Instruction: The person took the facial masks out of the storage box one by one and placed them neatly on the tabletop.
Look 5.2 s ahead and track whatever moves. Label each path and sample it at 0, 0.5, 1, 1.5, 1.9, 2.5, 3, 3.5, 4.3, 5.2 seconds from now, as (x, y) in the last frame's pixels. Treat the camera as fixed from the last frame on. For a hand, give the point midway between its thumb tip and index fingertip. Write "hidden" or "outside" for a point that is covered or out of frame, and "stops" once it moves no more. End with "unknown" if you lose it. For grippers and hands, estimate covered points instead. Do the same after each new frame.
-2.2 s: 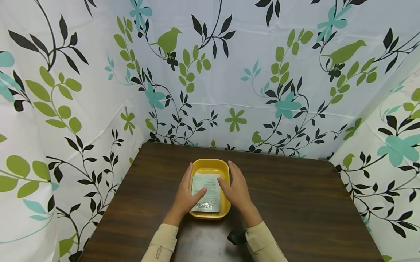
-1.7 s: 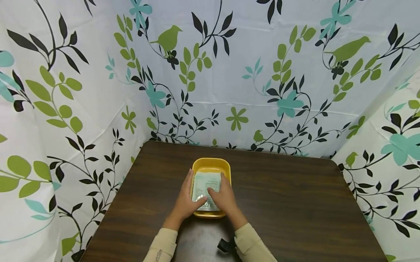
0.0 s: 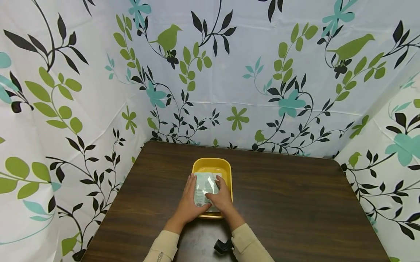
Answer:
mint green facial mask packet: (207, 191) (206, 188) (206, 187) (216, 175) (234, 163) (255, 170) (254, 178) (251, 182) stops
right hand: (208, 184) (211, 181) (207, 181) (223, 169) (243, 157) (262, 164) (260, 173) (257, 180) stops

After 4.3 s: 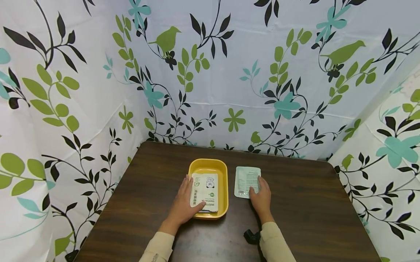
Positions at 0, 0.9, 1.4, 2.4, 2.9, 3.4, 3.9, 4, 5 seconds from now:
right hand: (251, 181) (251, 181) (253, 180) (214, 173) (206, 181) stops

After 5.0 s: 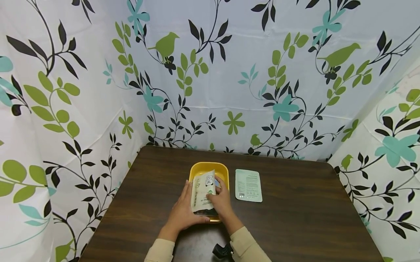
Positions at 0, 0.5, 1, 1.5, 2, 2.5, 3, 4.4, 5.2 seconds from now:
cream facial mask packet with cartoon face: (203, 191) (211, 181) (218, 172) (227, 163) (245, 162) (260, 164) (265, 173) (272, 186) (272, 187)
right hand: (207, 185) (217, 175) (224, 167) (235, 159) (253, 158) (268, 161) (272, 169) (278, 184) (277, 187)

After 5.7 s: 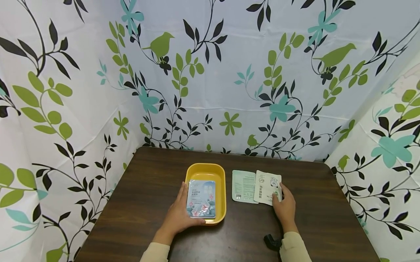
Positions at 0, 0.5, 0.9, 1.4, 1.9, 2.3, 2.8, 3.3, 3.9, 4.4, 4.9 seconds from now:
right hand: (273, 188) (279, 185) (283, 175) (277, 161) (261, 151) (243, 150) (221, 157) (209, 171) (205, 180) stops

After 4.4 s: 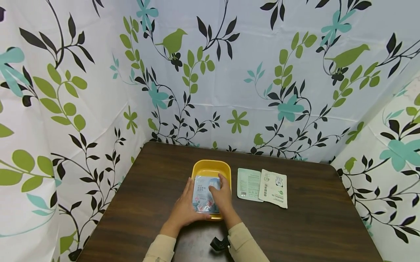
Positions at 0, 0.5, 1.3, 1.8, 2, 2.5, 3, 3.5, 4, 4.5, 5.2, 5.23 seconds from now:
blue facial mask packet with pink flowers: (207, 194) (207, 194) (205, 193) (204, 192) (204, 192) (205, 189) (209, 180) (217, 170) (230, 162) (247, 155) (270, 156) (271, 157)
right hand: (211, 179) (212, 178) (209, 178) (208, 181) (207, 182) (209, 182) (214, 173) (224, 163) (238, 156) (256, 151) (280, 154) (280, 154)

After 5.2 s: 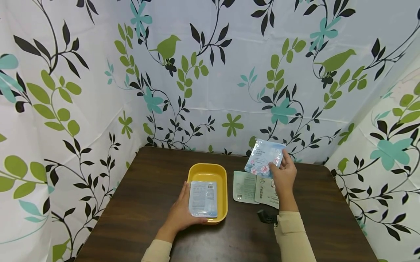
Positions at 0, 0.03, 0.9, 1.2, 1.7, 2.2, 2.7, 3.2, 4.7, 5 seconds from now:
blue facial mask packet with pink flowers: (264, 158) (265, 159) (284, 170) (286, 178) (289, 192) (288, 196) stops
right hand: (274, 156) (274, 156) (292, 166) (295, 175) (298, 188) (296, 194) (294, 197) (294, 197) (293, 169) (276, 162)

